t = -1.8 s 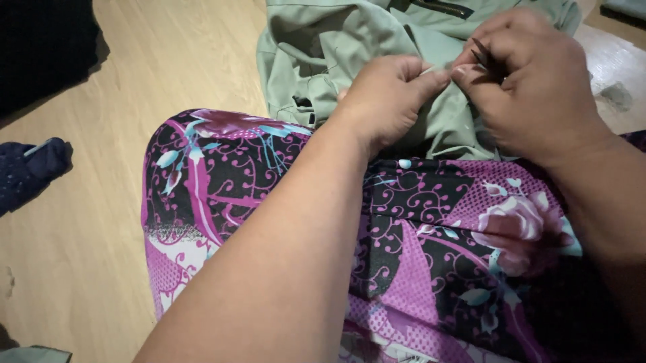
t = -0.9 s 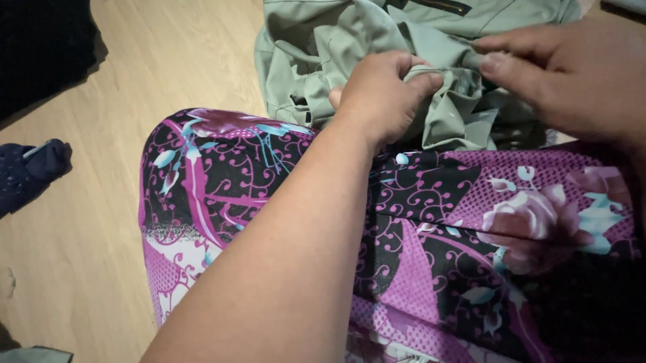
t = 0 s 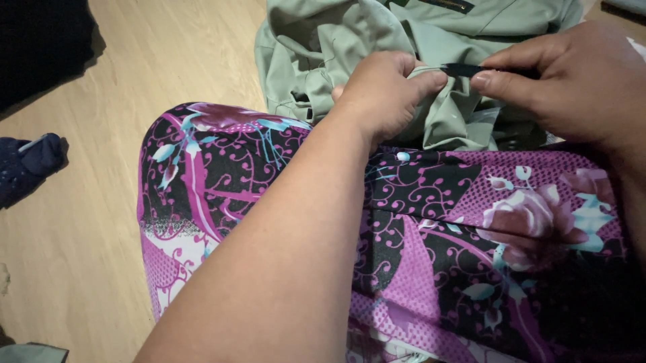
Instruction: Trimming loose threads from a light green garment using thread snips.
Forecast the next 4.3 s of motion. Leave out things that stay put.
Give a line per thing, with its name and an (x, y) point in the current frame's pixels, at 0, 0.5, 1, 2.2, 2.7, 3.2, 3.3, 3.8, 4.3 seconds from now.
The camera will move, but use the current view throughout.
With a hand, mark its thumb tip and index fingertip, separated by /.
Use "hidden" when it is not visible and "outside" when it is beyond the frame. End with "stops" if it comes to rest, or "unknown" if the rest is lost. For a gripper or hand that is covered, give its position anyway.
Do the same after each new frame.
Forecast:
black thread snips: (474, 71) (470, 76) (465, 80) hidden (468, 73) (505, 36) (530, 27) (496, 37) (595, 9)
left hand: (445, 74)/(428, 89) (445, 80)/(431, 86) (448, 86)/(425, 98) (449, 86)/(430, 93) (453, 94)/(422, 106) (443, 84)/(434, 93) (436, 81)/(429, 88) (450, 55)/(418, 80) (362, 22)/(359, 15)
right hand: (475, 77)/(482, 68) (472, 83)/(480, 76) (470, 85)/(477, 79) (487, 53)/(480, 70) (442, 91)/(444, 75) (466, 48)/(465, 63) (487, 32)/(481, 53) (461, 61)/(457, 61) (552, 33)/(556, 21)

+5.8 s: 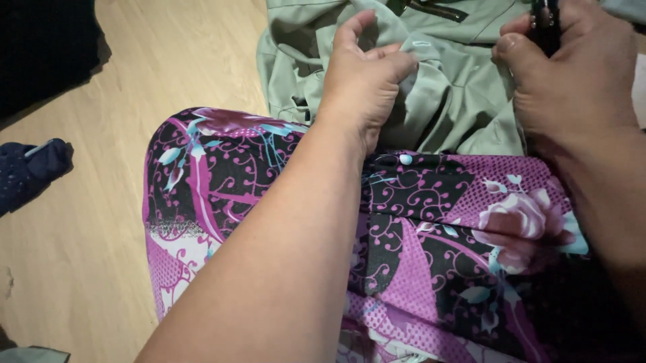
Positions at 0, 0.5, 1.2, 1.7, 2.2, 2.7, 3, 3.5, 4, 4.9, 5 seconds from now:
light green garment: (429, 66) (432, 59) (423, 64) (423, 69) (439, 70) (417, 72) (432, 61) (450, 40) (446, 50) (435, 63) (433, 64)
black thread snips: (545, 25) (504, 32) (591, 15) (509, 33) (491, 44) (542, 33) (559, 18) (592, 24) (584, 23) hidden hidden
left hand: (413, 59)/(374, 14) (430, 70)/(397, 12) (404, 67)/(378, 25) (407, 68)/(379, 22) (419, 62)/(422, 20) (316, 45)/(316, 39) (354, 17)/(356, 21) (486, 105)/(470, 63) (417, 65)/(405, 14) (396, 51)/(405, 60) (378, 34)/(392, 44)
right hand: (507, 37)/(504, 31) (449, 51)/(462, 41) outside (471, 39)/(485, 32) (464, 64)/(474, 56) (508, 43)/(517, 41) (515, 29)/(527, 19) (522, 52)/(539, 42) (542, 58)/(545, 32) (551, 10)/outside (546, 1)/outside

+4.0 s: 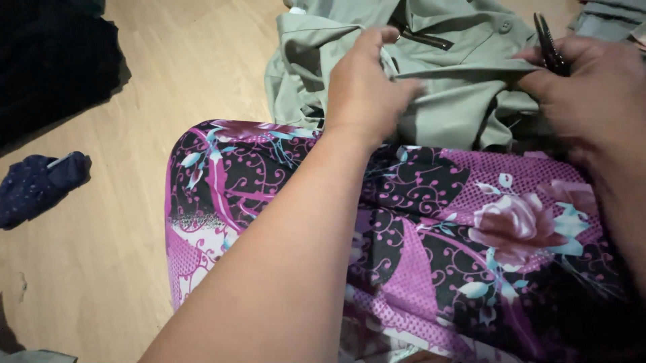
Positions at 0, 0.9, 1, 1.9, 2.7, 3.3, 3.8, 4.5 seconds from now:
light green garment: (434, 71) (425, 82) (423, 82) (418, 83) (419, 86) (420, 86) (418, 88) (424, 82)
black thread snips: (550, 48) hidden hidden (527, 59) (579, 50) (465, 67) (482, 61) (510, 50)
left hand: (409, 83)/(398, 41) (391, 71)/(399, 80) (375, 57)/(387, 65) (356, 103)/(353, 90) (384, 116)/(389, 97) (413, 109)/(408, 107) (386, 110)/(400, 75) (429, 89)/(425, 106)
right hand: (517, 77)/(518, 56) (521, 37)/(529, 25) (516, 30)/(527, 25) (490, 75)/(506, 75) (527, 49)/(536, 64) (436, 81)/(437, 83) (544, 47)/(553, 62) (456, 57)/(473, 51)

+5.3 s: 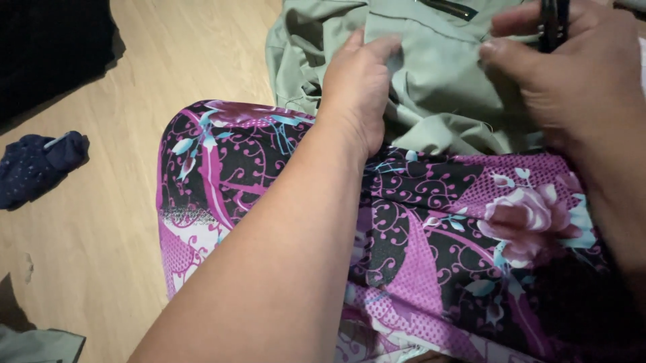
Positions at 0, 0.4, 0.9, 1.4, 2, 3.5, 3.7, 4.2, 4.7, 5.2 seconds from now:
light green garment: (429, 63) (432, 60) (437, 66) (430, 62) (439, 64) (459, 60) (460, 55) (459, 50) (474, 44) (458, 51)
black thread snips: (552, 25) (545, 22) (515, 47) (485, 70) (608, 28) hidden hidden (514, 5) (587, 60) (498, 97)
left hand: (401, 37)/(376, 23) (421, 66)/(413, 34) (400, 45)/(386, 44) (415, 109)/(421, 88) (430, 46)/(406, 43) (384, 91)/(391, 85) (383, 76)/(403, 64) (398, 62)/(413, 44) (447, 90)/(454, 86) outside/(447, 35)
right hand: (476, 48)/(491, 28) (480, 43)/(498, 36) (585, 29)/(600, 14) (444, 121)/(443, 60) (588, 6)/(595, 47) (638, 13)/(621, 41) (597, 30)/(594, 32) (482, 10)/(505, 67) (572, 32)/(571, 1) (485, 59)/(472, 37)

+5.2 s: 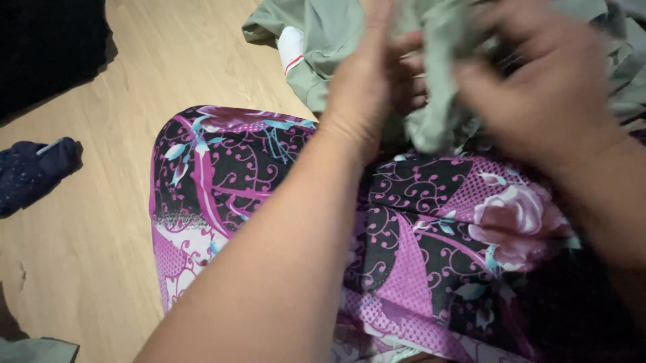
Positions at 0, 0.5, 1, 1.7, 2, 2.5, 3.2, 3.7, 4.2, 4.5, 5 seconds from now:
light green garment: (444, 55) (464, 55) (426, 80) (460, 50) (461, 48) (460, 53) (453, 61) (451, 65) (442, 52) (438, 68) (442, 72)
black thread snips: (483, 101) (404, 134) (485, 41) (523, 48) (528, 45) (538, 43) (545, 68) (521, 43) (487, 58) (473, 64) (474, 63)
left hand: outside/(434, 40) (384, 44)/(372, 59) (370, 7)/(385, 19) (473, 89)/(456, 87) (482, 106)/(458, 81) (465, 103)/(466, 98) (465, 76)/(450, 81) (457, 62)/(450, 63) (430, 66)/(432, 67) (431, 70)/(438, 61) (435, 70)/(439, 62)
right hand: (470, 64)/(457, 43) (409, 142)/(384, 131) (445, 55)/(435, 64) (464, 69)/(504, 63) (474, 75)/(527, 66) (509, 31)/(515, 57) (525, 25)/(536, 49) (485, 30)/(495, 66) (472, 64)/(472, 29) (466, 70)/(460, 43) (469, 72)/(463, 46)

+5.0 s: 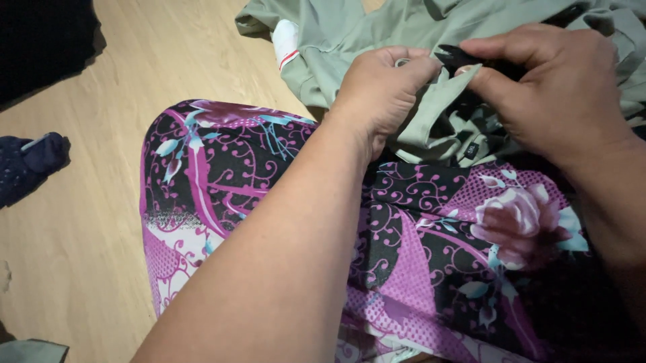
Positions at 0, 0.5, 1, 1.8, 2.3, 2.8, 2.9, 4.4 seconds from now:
light green garment: (444, 71) (447, 53) (456, 52) (466, 56) (453, 69) (463, 67) (458, 63) (418, 56)
black thread snips: (476, 61) hidden hidden (455, 120) (549, 20) hidden hidden hidden
left hand: (438, 68)/(441, 60) (433, 65)/(437, 60) (465, 108)/(466, 113) (435, 27)/(425, 57) (426, 93)/(447, 58) (356, 56)/(359, 36) (304, 42)/(314, 27) (321, 5)/outside
right hand: (471, 70)/(465, 44) (548, 6)/(541, 26) (586, 42)/(609, 23) (448, 138)/(440, 140) (476, 39)/(495, 30) (602, 14)/(611, 33) (626, 20)/(636, 30) (515, 47)/(537, 13)

